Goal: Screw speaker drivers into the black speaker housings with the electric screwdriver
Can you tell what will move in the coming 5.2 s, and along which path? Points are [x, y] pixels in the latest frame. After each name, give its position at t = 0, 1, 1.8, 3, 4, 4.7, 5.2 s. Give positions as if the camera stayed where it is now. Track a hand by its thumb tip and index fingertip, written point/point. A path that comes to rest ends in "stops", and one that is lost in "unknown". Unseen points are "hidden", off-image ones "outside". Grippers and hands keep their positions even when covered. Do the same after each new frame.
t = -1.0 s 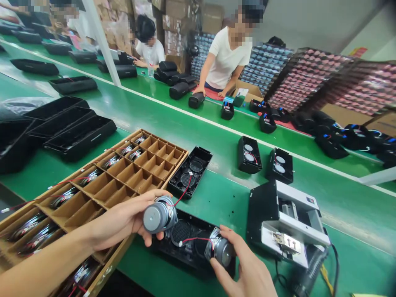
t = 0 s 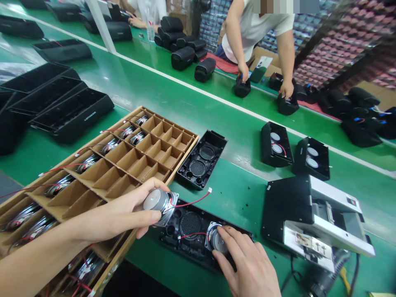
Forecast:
silver speaker driver with red wire: [160, 205] [158, 218] [192, 226] [221, 249] stops
silver speaker driver with red wire: [218, 239] hidden [217, 236] [227, 247] stops
left hand: [163, 213]/[165, 195] [152, 235]/[168, 206] [192, 237]/[190, 223] [226, 295]/[230, 249] [207, 257]/[236, 252] [198, 256]/[240, 255] [204, 264]/[240, 257]
right hand: [218, 249]/[220, 230] [208, 235]/[201, 243] [225, 253]/[220, 245] [326, 258]/[335, 269] unknown

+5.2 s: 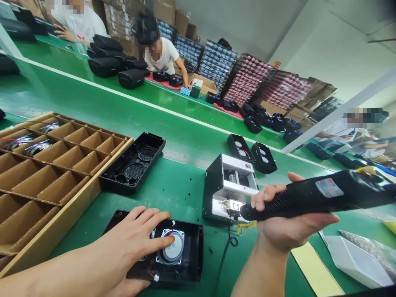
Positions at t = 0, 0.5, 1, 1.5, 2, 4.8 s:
black electric screwdriver: [309, 196] [274, 241] [246, 196] [237, 192] [228, 190] hidden
left hand: [133, 271]/[174, 243] [139, 281]/[173, 242] [140, 273]/[174, 241] [136, 272]/[174, 241] [135, 271]/[174, 243] [134, 280]/[167, 248]
right hand: [355, 222]/[285, 176] [294, 238]/[296, 204] [263, 214]/[225, 179] [251, 205]/[219, 177] [239, 204]/[212, 174] unknown

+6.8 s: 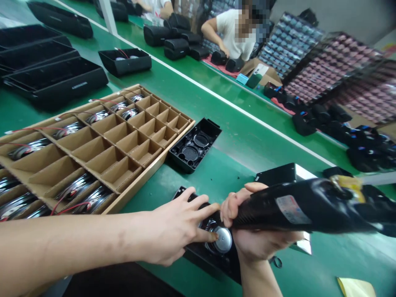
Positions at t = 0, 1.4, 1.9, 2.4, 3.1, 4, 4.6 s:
black electric screwdriver: [291, 208] outside hidden hidden [351, 220] [316, 203] [313, 205]
black speaker housing: [209, 237] [215, 245] [212, 243] stops
left hand: [187, 253]/[220, 237] [201, 214]/[210, 214] [187, 236]/[205, 219] [194, 242]/[208, 224] [196, 243]/[209, 225] [198, 240]/[209, 223] [197, 239]/[208, 223]

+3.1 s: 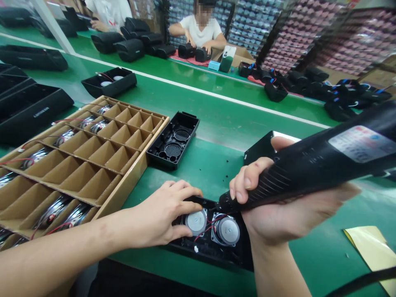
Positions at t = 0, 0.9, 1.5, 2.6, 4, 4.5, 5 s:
black electric screwdriver: [309, 165] [276, 158] [271, 161] hidden hidden [233, 156] [220, 157]
left hand: [192, 234]/[202, 213] [193, 230]/[202, 211] [192, 230]/[201, 212] [190, 226]/[201, 212] [143, 255]/[193, 222] [158, 239]/[192, 220] [160, 238]/[193, 220]
right hand: [383, 177]/[271, 139] [300, 164]/[243, 144] [302, 178]/[237, 149] unknown

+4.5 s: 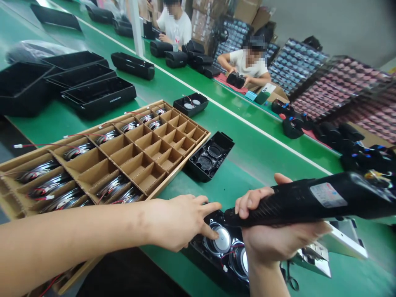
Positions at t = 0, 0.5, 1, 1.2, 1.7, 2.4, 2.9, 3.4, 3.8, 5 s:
black electric screwdriver: [303, 202] [289, 199] [271, 205] [262, 205] [318, 219] outside outside outside outside outside
left hand: [186, 244]/[220, 238] [188, 244]/[221, 239] [188, 246]/[219, 240] [187, 250]/[217, 240] [179, 254]/[219, 239] [207, 270]/[245, 263] [215, 268]/[247, 260] [223, 269]/[247, 254] [222, 270]/[244, 254] [226, 272]/[243, 253]
right hand: [340, 220]/[275, 178] [335, 220]/[265, 177] [304, 235]/[248, 186] [302, 238]/[244, 187] [367, 244]/[306, 189] unknown

